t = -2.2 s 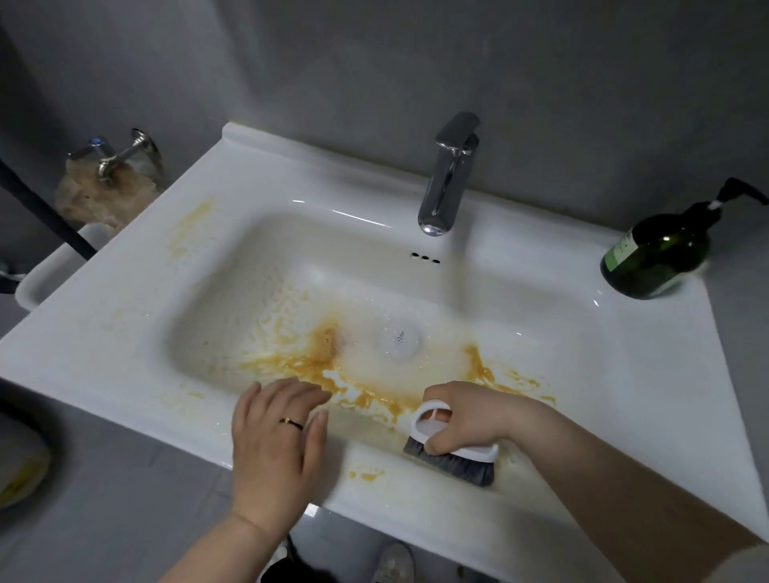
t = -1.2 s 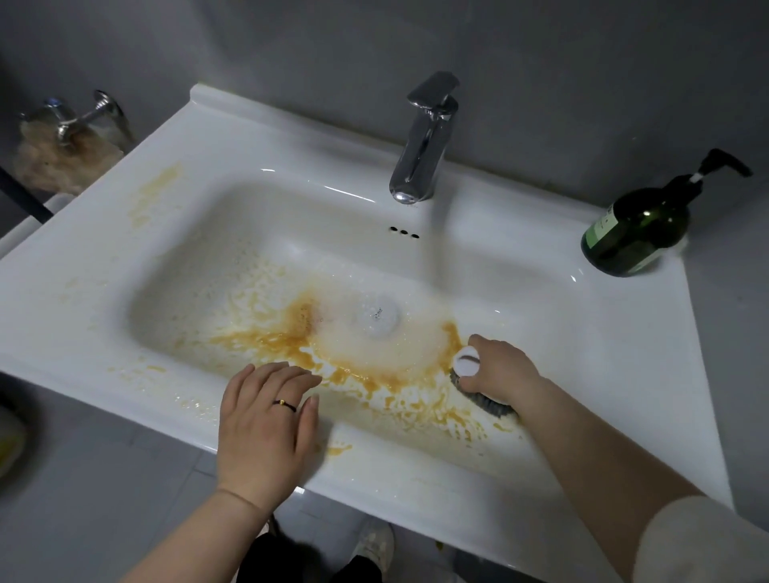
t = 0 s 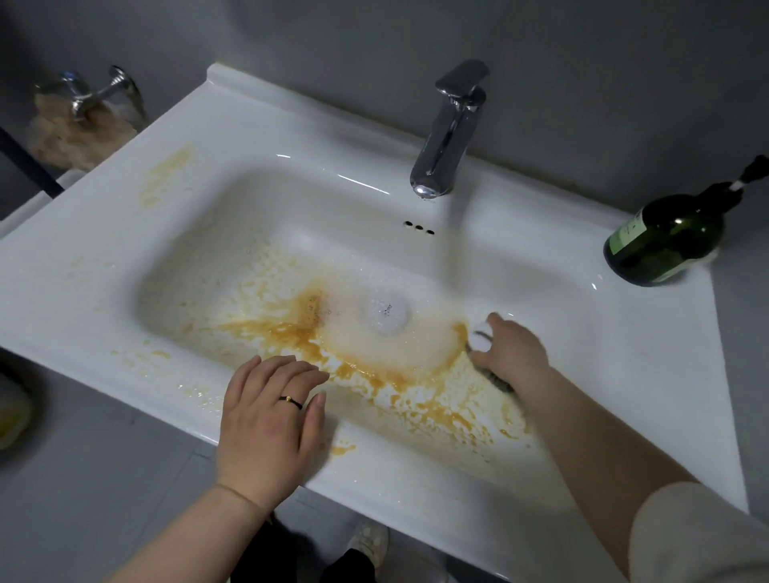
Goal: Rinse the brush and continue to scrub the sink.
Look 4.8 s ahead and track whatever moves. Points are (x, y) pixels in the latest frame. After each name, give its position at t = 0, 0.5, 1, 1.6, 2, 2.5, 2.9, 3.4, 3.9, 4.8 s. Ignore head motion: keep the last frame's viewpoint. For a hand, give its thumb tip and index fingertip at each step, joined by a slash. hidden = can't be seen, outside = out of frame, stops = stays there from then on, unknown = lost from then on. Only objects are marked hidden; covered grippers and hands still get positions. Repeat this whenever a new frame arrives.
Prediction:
white scrub brush with grey bristles: (487, 351) (468, 368) (499, 383) (495, 445) (484, 448) (410, 458) (413, 465) (402, 450) (357, 424) (160, 335)
left hand: (318, 385)/(319, 375) (318, 385)/(319, 376) (317, 386)/(319, 375) (317, 388)/(320, 376) (318, 386)/(318, 373) (313, 386)/(315, 371) (308, 385)/(313, 371) (297, 383)/(308, 369) (113, 344)/(138, 333) (33, 252)/(65, 255)
right hand: (470, 345)/(486, 325) (452, 365)/(465, 340) (478, 377)/(493, 350) (458, 431)/(484, 419) (446, 436)/(464, 427) (395, 472)/(372, 420) (406, 474)/(386, 427) (392, 468)/(373, 419) (337, 434)/(327, 396) (138, 340)/(143, 307)

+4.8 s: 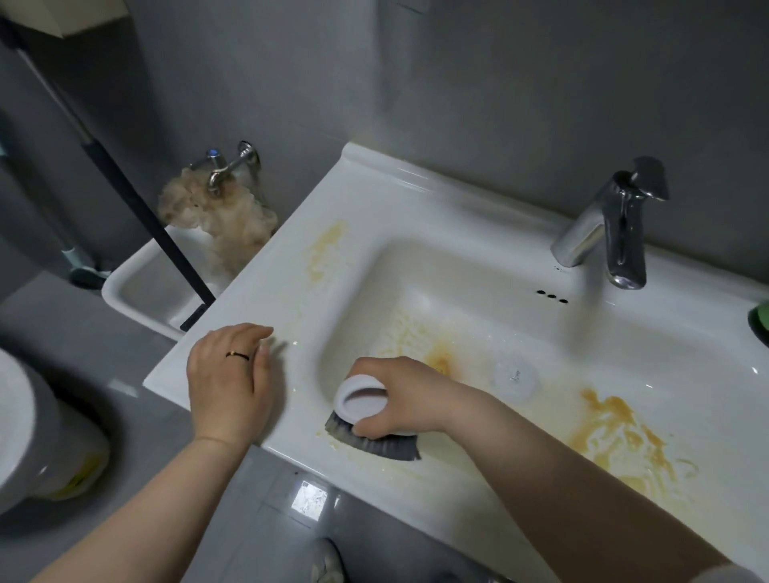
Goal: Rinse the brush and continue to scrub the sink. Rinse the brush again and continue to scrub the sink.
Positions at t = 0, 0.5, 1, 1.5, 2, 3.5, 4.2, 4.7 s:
white scrub brush with grey bristles: (367, 418) (327, 368) (335, 238) (307, 264) (337, 304) (589, 354) (578, 333) (589, 320)
chrome faucet lever: (650, 178) (650, 178) (650, 178) (650, 178) (650, 178) (662, 168) stops
left hand: (262, 339)/(266, 336) (261, 339)/(271, 338) (254, 338)/(265, 334) (254, 337)/(268, 334) (257, 337)/(270, 334) (687, 169)/(675, 157) (697, 160)/(666, 158) (699, 159)/(667, 163)
right hand: (352, 425)/(343, 389) (309, 370)/(311, 336) (318, 233)/(330, 212) (291, 268)/(297, 242) (322, 305)/(325, 283) (602, 326)/(584, 328) (586, 308)/(571, 313) (597, 288)/(573, 292)

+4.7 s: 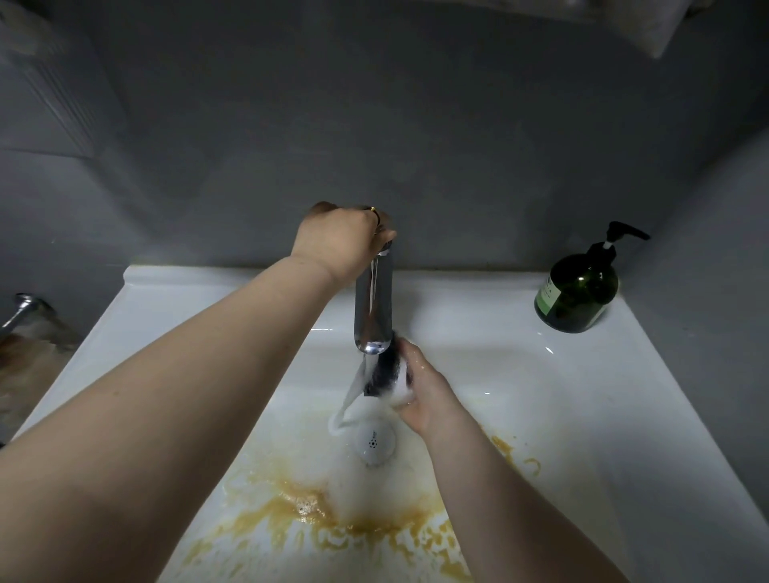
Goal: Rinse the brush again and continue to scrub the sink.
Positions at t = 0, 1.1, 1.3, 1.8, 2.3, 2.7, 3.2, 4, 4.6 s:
white scrub brush with grey bristles: (389, 371) (380, 379) (393, 387) (387, 382) (386, 416) (374, 447) (284, 451) (100, 402) (71, 392)
chrome faucet lever: (379, 228) (379, 228) (379, 228) (378, 230) (367, 240) (367, 240) (367, 240) hidden hidden
left hand: (390, 216)/(381, 219) (387, 220)/(386, 212) (387, 221)/(386, 213) (385, 234)/(387, 224) (357, 274)/(353, 234) (165, 439)/(177, 414) outside outside outside
right hand: (383, 340)/(370, 349) (369, 345)/(362, 357) (378, 355)/(371, 364) (377, 351)/(371, 358) (379, 392)/(385, 377) (360, 450)/(374, 410) (267, 453)/(283, 410) (78, 414)/(99, 369) (51, 412)/(55, 364)

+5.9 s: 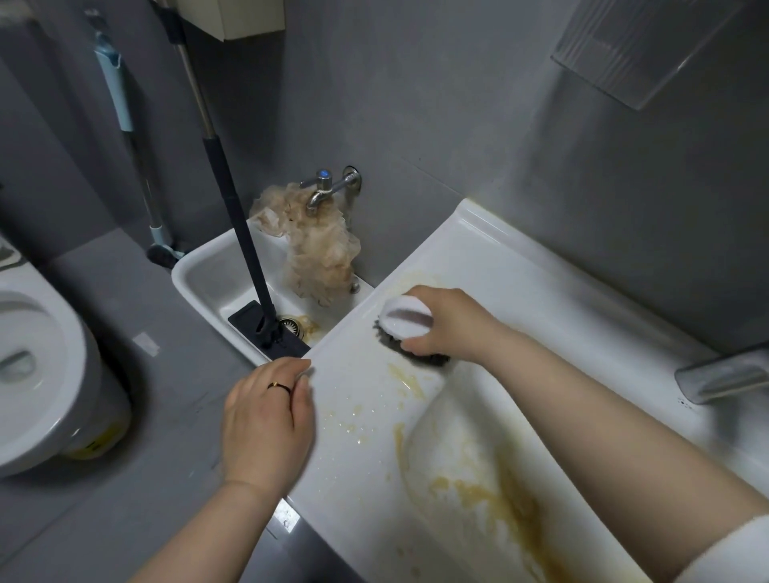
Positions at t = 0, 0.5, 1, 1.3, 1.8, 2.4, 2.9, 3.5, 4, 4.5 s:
white scrub brush with grey bristles: (406, 325) (436, 322) (441, 305) (393, 321) (414, 358) (420, 318) (379, 327) (350, 421) (380, 451) (364, 449)
left hand: (302, 376)/(307, 372) (303, 377)/(306, 373) (304, 380)/(306, 374) (299, 395)/(302, 381) (291, 399)/(299, 383) (290, 400)/(298, 383) (289, 400)/(294, 381) (288, 401)/(291, 375) (289, 406)/(289, 370) (270, 441)/(270, 392)
right hand: (400, 337)/(398, 297) (427, 330)/(425, 295) (431, 309)/(438, 278) (384, 332)/(386, 291) (411, 371)/(393, 334) (409, 331)/(408, 284) (366, 341)/(365, 293) (352, 437)/(324, 383) (381, 469)/(347, 412) (364, 467)/(331, 413)

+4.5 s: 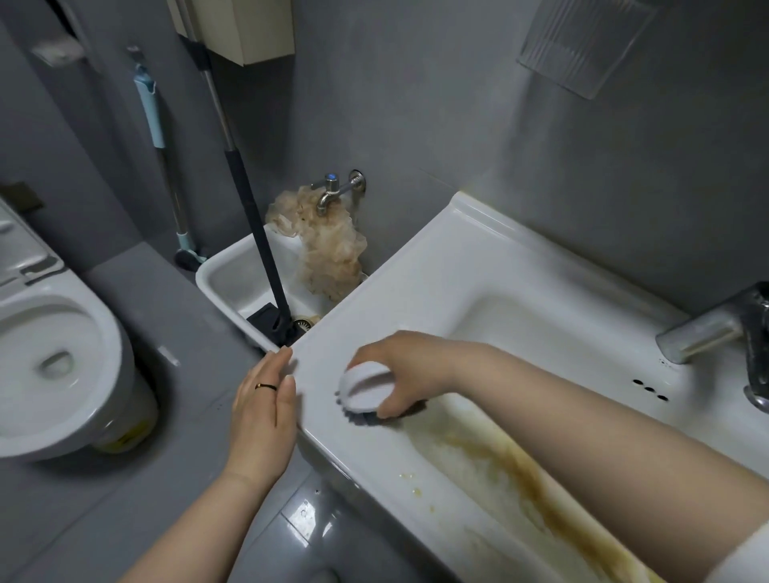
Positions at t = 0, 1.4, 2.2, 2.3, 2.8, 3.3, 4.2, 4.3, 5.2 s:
white scrub brush with grey bristles: (370, 392) (458, 462) (438, 298) (441, 279) (395, 284) (380, 324) (382, 405) (365, 384) (466, 354)
left hand: (292, 374)/(290, 349) (340, 373)/(331, 346) (318, 360)/(297, 340) (321, 359)/(300, 340) (322, 359)/(302, 342) (329, 360)/(307, 341) (291, 378)/(287, 351) (293, 378)/(290, 352) (340, 367)/(326, 338)
right hand: (370, 404)/(342, 364) (455, 479)/(427, 428) (428, 300)/(437, 279) (429, 278)/(446, 266) (383, 292)/(392, 271) (377, 332)/(367, 299) (384, 416)/(353, 377) (364, 401)/(339, 357) (455, 355)/(463, 319)

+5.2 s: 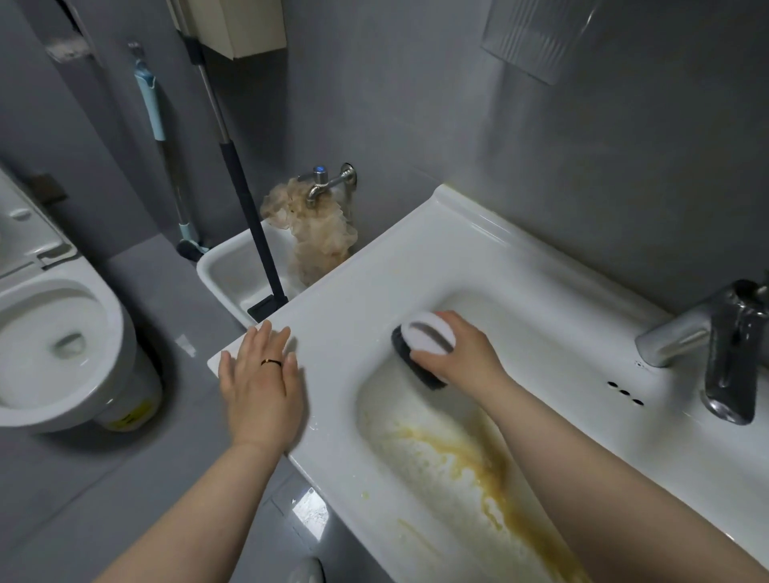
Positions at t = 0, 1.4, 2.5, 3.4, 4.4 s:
white scrub brush with grey bristles: (422, 346) (329, 295) (293, 367) (309, 403) (403, 452)
left hand: (284, 353)/(281, 325) (284, 350)/(283, 335) (236, 384)/(229, 342) (238, 385)/(227, 345) (319, 371)/(311, 338)
right hand: (409, 347)/(423, 311) (319, 302)/(327, 270) (289, 379)/(271, 336) (311, 422)/(284, 376) (386, 440)/(392, 424)

